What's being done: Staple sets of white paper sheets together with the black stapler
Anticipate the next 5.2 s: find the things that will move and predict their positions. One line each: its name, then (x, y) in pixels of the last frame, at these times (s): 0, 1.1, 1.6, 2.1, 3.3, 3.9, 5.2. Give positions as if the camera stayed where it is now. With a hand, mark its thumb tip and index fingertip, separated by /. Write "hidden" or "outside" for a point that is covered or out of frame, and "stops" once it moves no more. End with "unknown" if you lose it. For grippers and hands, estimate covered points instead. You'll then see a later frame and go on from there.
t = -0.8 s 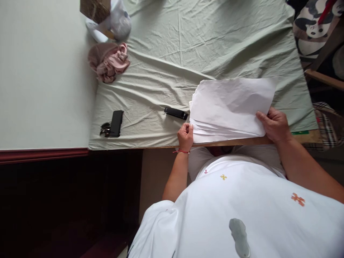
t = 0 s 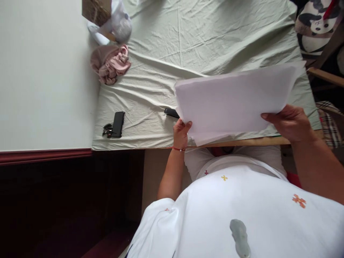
stack of white paper sheets: (234, 105) (234, 114) (230, 104) (226, 110) (228, 114) (219, 111) (221, 105)
left hand: (192, 121)/(190, 116) (195, 132)/(191, 124) (200, 132)/(195, 122) unknown
right hand: (261, 116)/(264, 107) (251, 123)/(253, 114) (245, 121)/(245, 108) (249, 115)/(250, 115) (245, 117)/(248, 117) (237, 116)/(238, 115) (235, 117)/(238, 117)

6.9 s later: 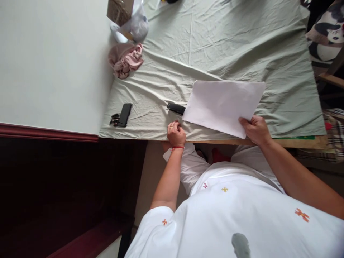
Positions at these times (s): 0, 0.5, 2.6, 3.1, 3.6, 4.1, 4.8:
stack of white paper sheets: (221, 107) (225, 105) (241, 103) (243, 101) (242, 100) (244, 99) (245, 99)
left hand: (178, 127)/(182, 124) (176, 129)/(180, 125) (201, 119)/(199, 122) (204, 120)/(201, 123) (205, 122)/(203, 122) (206, 123)/(203, 121) (202, 118)/(198, 127)
right hand: (237, 120)/(238, 123) (238, 119)/(239, 124) (268, 108)/(269, 105) (269, 106)/(270, 102) (270, 104)/(270, 102) (271, 104)/(270, 101) (276, 101)/(279, 103)

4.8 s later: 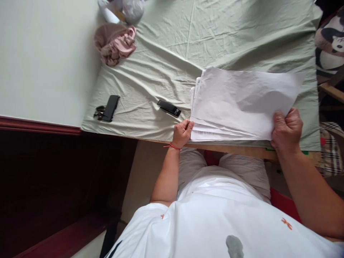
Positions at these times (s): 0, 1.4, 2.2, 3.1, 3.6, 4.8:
stack of white paper sheets: (242, 105) (243, 108) (242, 107) (247, 77) (249, 115) (250, 111)
left hand: (195, 122)/(190, 130) (197, 126)/(193, 131) (196, 125)/(192, 131) (188, 109)/(184, 104) (196, 121)/(194, 117) unknown
right hand: (275, 111)/(278, 113) (272, 111)/(275, 113) (270, 113)/(267, 110) unknown

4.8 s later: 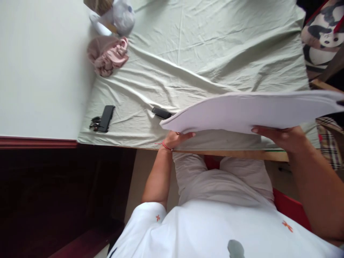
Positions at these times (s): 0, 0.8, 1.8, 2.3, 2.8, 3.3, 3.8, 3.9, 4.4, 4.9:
stack of white paper sheets: (245, 113) (242, 104) (215, 109) (213, 108) (214, 108) (214, 108) (214, 108) (214, 107) (230, 120) (225, 121)
right hand: (249, 129)/(256, 120) (254, 123)/(257, 115) (228, 121)/(233, 119) (225, 121)/(229, 121) (226, 120)/(229, 121) (225, 120)/(227, 122) (224, 120)/(227, 121) (225, 121)/(229, 121) (246, 134)/(249, 133) (247, 133)/(248, 129)

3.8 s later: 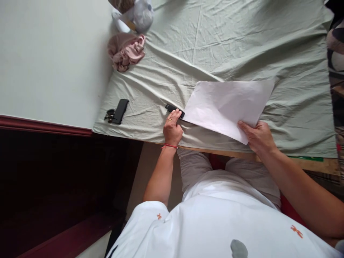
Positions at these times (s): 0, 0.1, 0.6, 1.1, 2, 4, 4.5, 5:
stack of white paper sheets: (226, 108) (227, 107) (241, 121) (237, 121) (239, 117) (243, 114) stops
left hand: (176, 124)/(182, 110) (176, 123)/(181, 110) (186, 126)/(188, 126) (193, 131)/(192, 134) (195, 132)/(193, 134) (195, 135)/(190, 140) stops
right hand: (236, 121)/(239, 122) (237, 121)/(241, 121) (257, 136)/(260, 135) (259, 135)/(259, 132) (266, 128)/(264, 121) unknown

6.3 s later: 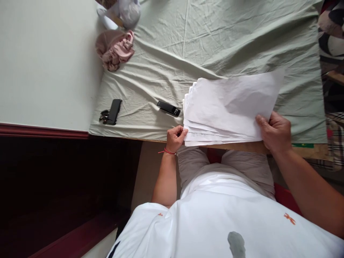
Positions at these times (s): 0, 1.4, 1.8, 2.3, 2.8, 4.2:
stack of white paper sheets: (230, 110) (244, 106) (236, 100) (243, 108) (244, 106) (227, 110)
left hand: (188, 129)/(183, 137) (190, 114)/(187, 105) (193, 123)/(189, 117) (196, 128)/(191, 120) (199, 127)/(195, 121) (186, 121)/(180, 125)
right hand: (256, 116)/(254, 115) (256, 117)/(261, 114) (253, 123)/(257, 120) (250, 126)/(257, 114) unknown

